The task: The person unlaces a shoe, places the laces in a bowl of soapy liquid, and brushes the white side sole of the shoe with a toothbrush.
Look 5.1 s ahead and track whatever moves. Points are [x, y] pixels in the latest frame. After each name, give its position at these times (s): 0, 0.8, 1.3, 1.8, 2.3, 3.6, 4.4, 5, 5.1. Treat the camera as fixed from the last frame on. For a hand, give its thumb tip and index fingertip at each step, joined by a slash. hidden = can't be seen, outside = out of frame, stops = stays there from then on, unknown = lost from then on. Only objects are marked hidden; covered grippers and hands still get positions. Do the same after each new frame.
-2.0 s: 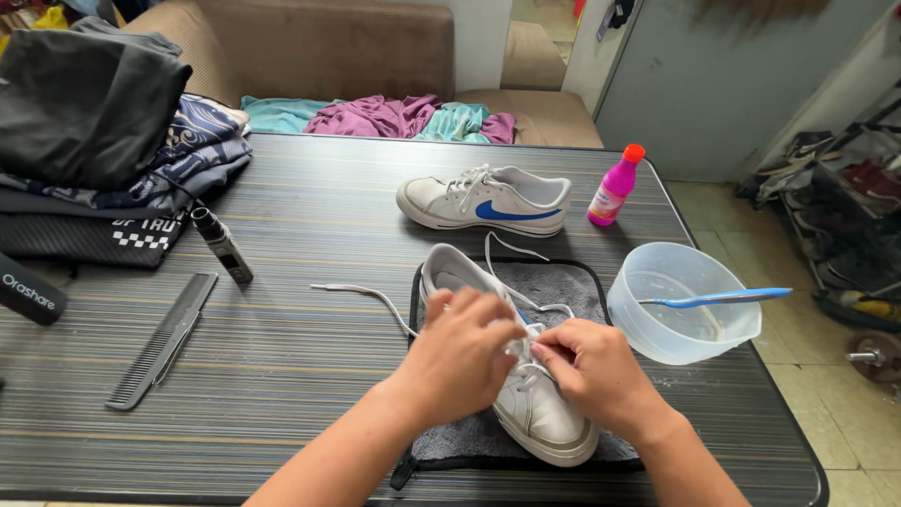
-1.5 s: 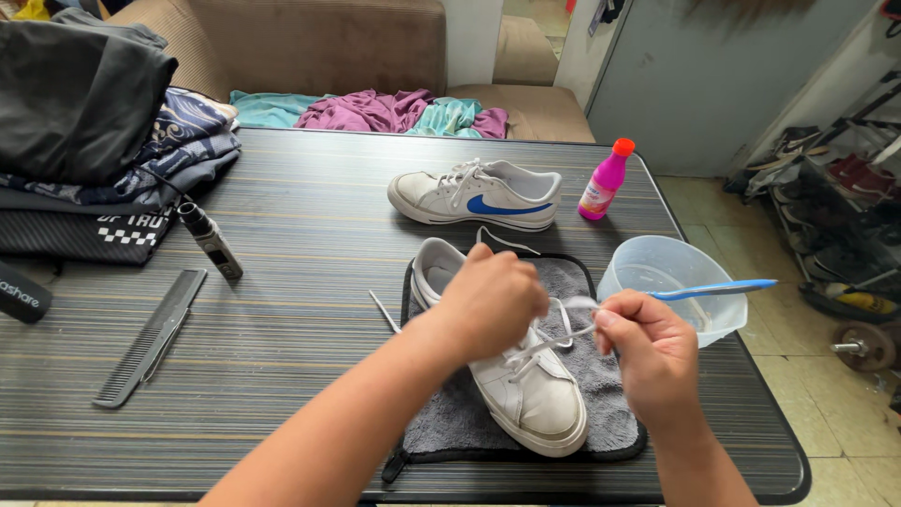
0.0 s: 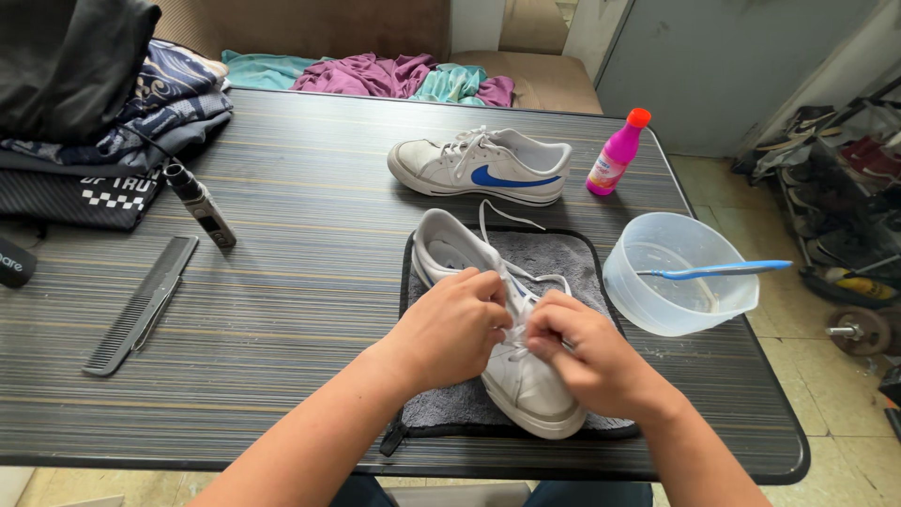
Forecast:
white sneaker with blue swoosh: [501, 331] [491, 320] [497, 322] [504, 328] [513, 315] [499, 316] stops
white shoelace: [518, 317] [533, 316] [512, 300] [537, 280] [543, 277] [518, 288] [528, 291] [537, 304] [540, 304]
left hand: [502, 339]/[505, 335] [525, 328]/[526, 322] [505, 338]/[503, 316] [540, 224]/[538, 226] [525, 281]/[535, 274] [511, 322]/[513, 320] [524, 318]/[535, 317] [534, 325]/[554, 305] [523, 325]/[546, 303]
right hand: [533, 348]/[534, 344] [515, 362]/[523, 354] [514, 315]/[516, 318] [516, 323]/[519, 321] [621, 241]/[592, 239] [540, 334]/[525, 322] [555, 328]/[539, 316] [537, 330]/[542, 333] [541, 325]/[549, 335]

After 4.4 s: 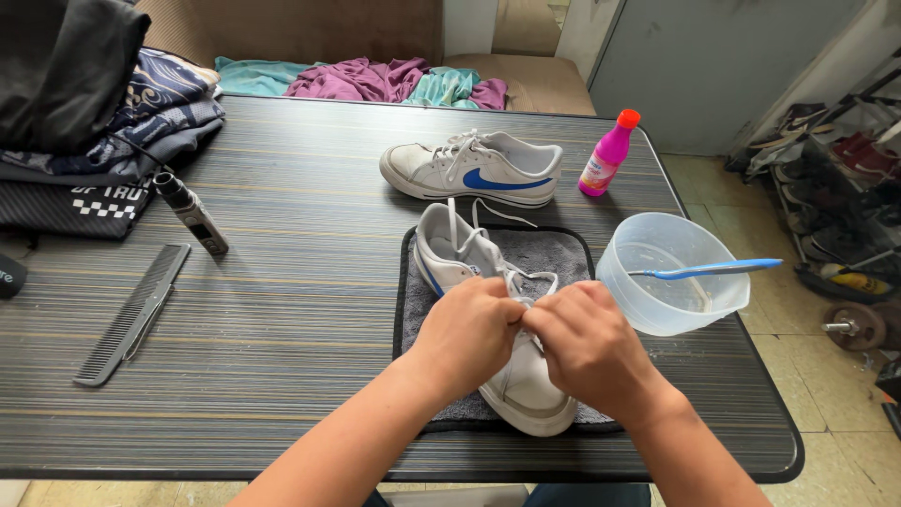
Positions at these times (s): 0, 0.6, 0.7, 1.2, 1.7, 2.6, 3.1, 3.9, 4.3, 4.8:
white shoelace: [518, 293] [528, 306] [532, 305] [533, 327] [528, 319] [570, 314] [526, 302] [569, 282] [590, 287] [541, 308]
left hand: [515, 320]/[525, 319] [524, 327]/[545, 306] [514, 327]/[537, 305] [532, 325]/[545, 317] [525, 321]/[548, 284] [577, 207]/[583, 202] [501, 206]/[519, 199] [538, 310]/[551, 292] [517, 317]/[540, 306] [490, 331]/[511, 314]
right hand: [545, 330]/[529, 318] [528, 332]/[534, 334] [533, 327]/[541, 337] [553, 331]/[547, 333] [539, 316]/[533, 307] [574, 338]/[532, 287] [549, 363]/[553, 343] [615, 231]/[604, 232] [588, 208]/[577, 193] [525, 357]/[515, 343]

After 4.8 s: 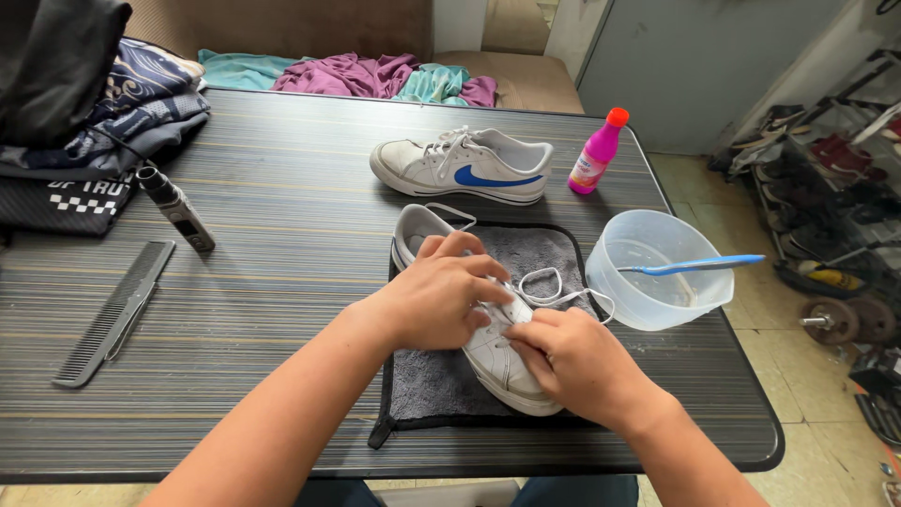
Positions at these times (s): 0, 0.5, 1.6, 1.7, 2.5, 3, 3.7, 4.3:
white shoelace: [532, 301] [526, 305] [560, 338] [561, 343] [500, 259] [497, 269] [527, 277] [530, 271]
left hand: [482, 324]/[503, 308] [485, 321]/[507, 299] [491, 302]/[505, 278] [508, 322]/[532, 291] [494, 139]/[490, 186] [474, 210]/[490, 218] [470, 325]/[492, 295] [521, 258]/[533, 246]
right hand: [517, 351]/[507, 336] [515, 351]/[514, 339] [840, 491]/[819, 478] outside/[898, 506] [491, 352]/[551, 298] [498, 326]/[506, 323] [582, 210]/[565, 211] [484, 333]/[524, 285]

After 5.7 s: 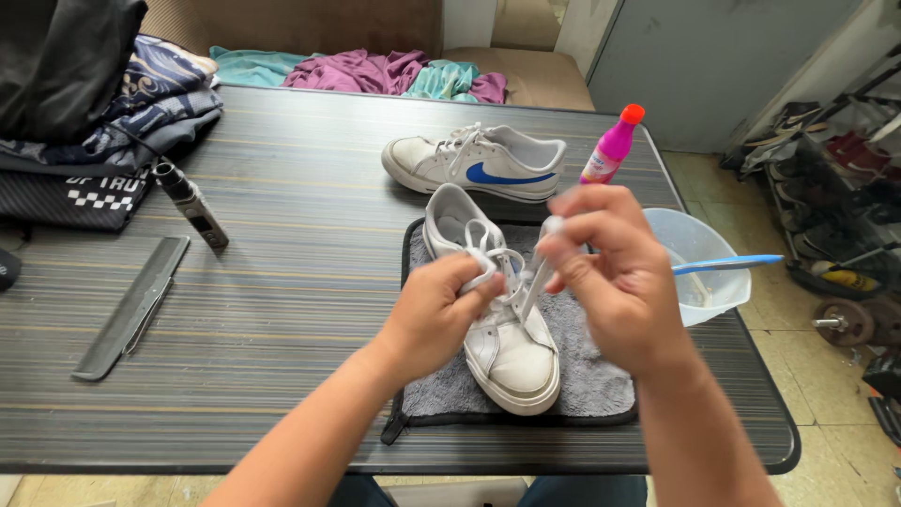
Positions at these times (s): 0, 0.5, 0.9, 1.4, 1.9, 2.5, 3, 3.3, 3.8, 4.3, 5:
white sneaker with blue swoosh: [496, 310] [494, 302] [494, 302] [494, 302] [494, 302] [494, 302] [494, 302] [494, 302] [491, 306] [488, 263] [472, 267]
white shoelace: [515, 279] [579, 209] [552, 273] [740, 107] [739, 166] [660, 249] [664, 270] stops
blue toothbrush: [710, 265] [710, 265] [710, 265] [710, 265] [710, 265] [710, 265] [728, 246] [723, 252] [724, 251] [716, 250] [677, 267]
left hand: [502, 277]/[501, 285] [570, 199]/[563, 189] [526, 289]/[539, 285] [619, 282]/[593, 204] [683, 189]/[669, 189] [624, 257]/[637, 246] [616, 267]/[649, 257] [544, 237]/[571, 222] [448, 277]/[495, 271] [475, 256]/[491, 245] [489, 282]/[506, 261]
right hand: [559, 247]/[553, 241] [633, 199]/[609, 185] [548, 287]/[542, 279] [785, 80]/[774, 78] [771, 145]/[760, 146] [691, 248]/[682, 228] [764, 259]/[737, 255] [750, 262]/[728, 256] [757, 262]/[757, 258] [743, 259]/[727, 251] [680, 257]/[690, 236]

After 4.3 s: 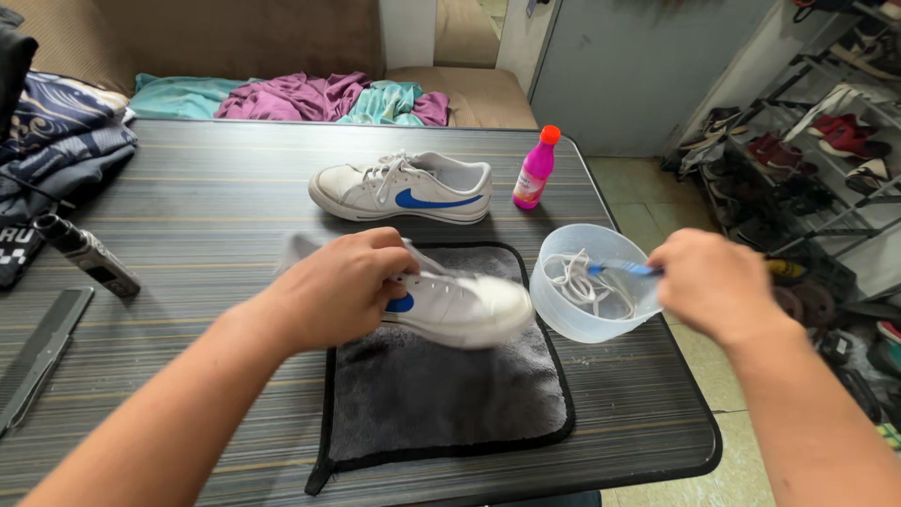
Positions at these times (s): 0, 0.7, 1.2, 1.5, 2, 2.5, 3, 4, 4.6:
white sneaker with blue swoosh: [411, 296] [394, 301] stops
blue toothbrush: [633, 269] [604, 284] [631, 290] stops
pink plastic bottle: [535, 172] [535, 172] [540, 179] [521, 213] [608, 259] [694, 255] [673, 257] [623, 256] [647, 261]
orange bottle cap: [549, 135] [549, 135] [552, 143] [532, 168] [588, 191] [658, 220] [588, 238] [575, 233] [574, 237]
left hand: [394, 291]/[411, 278] [410, 317]/[426, 294] [483, 244]/[493, 223] [518, 196]/[539, 144] [603, 203]/[537, 234] [655, 242]/[659, 214] [590, 220]/[570, 252] [579, 249]/[560, 235] [577, 257]/[561, 241]
right hand: [661, 275]/[648, 267] [606, 275]/[616, 254] [522, 192]/[539, 178] [512, 249]/[520, 231] [580, 282]/[612, 249] [660, 273]/[677, 233] [667, 274]/[683, 244] [633, 263]/[621, 240] [663, 263]/[647, 246]

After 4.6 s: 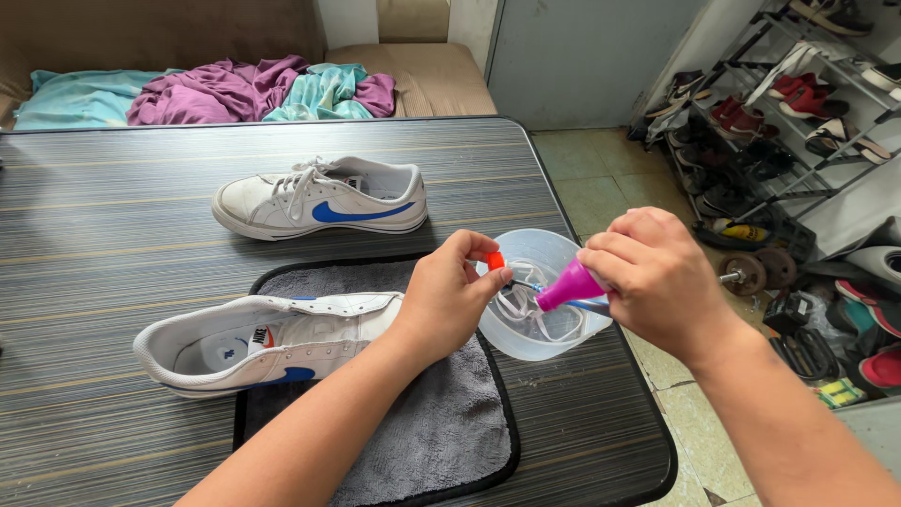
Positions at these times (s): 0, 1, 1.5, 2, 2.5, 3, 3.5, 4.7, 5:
white sneaker with blue swoosh: [282, 344] [282, 344] [282, 344] [282, 344] [282, 344] [282, 344] [282, 344] [290, 344] [302, 337]
blue toothbrush: [580, 303] [580, 303] [580, 303] [580, 303] [580, 303] [580, 303] [580, 303] [580, 303] [555, 292]
pink plastic bottle: [580, 280] [574, 286] [579, 282] [580, 285] [581, 286] [589, 274] [582, 279] [459, 204] [465, 204]
orange bottle cap: [493, 261] [506, 278] [504, 275] [510, 275] [486, 270] [510, 267] [525, 264] [470, 165] [479, 163]
left hand: [509, 273]/[493, 253] [515, 294]/[512, 267] [511, 289]/[509, 263] [514, 286]/[515, 261] [489, 279]/[489, 253] [512, 279]/[512, 251] [532, 253]/[518, 255] [324, 331]/[315, 301] [294, 352]/[274, 335]
right hand: [604, 274]/[584, 258] [595, 282]/[575, 264] [605, 285]/[593, 262] [604, 283]/[585, 262] [605, 283]/[589, 266] [590, 289]/[595, 261] [567, 289]/[600, 260] [448, 220]/[467, 201] [550, 295]/[565, 281]

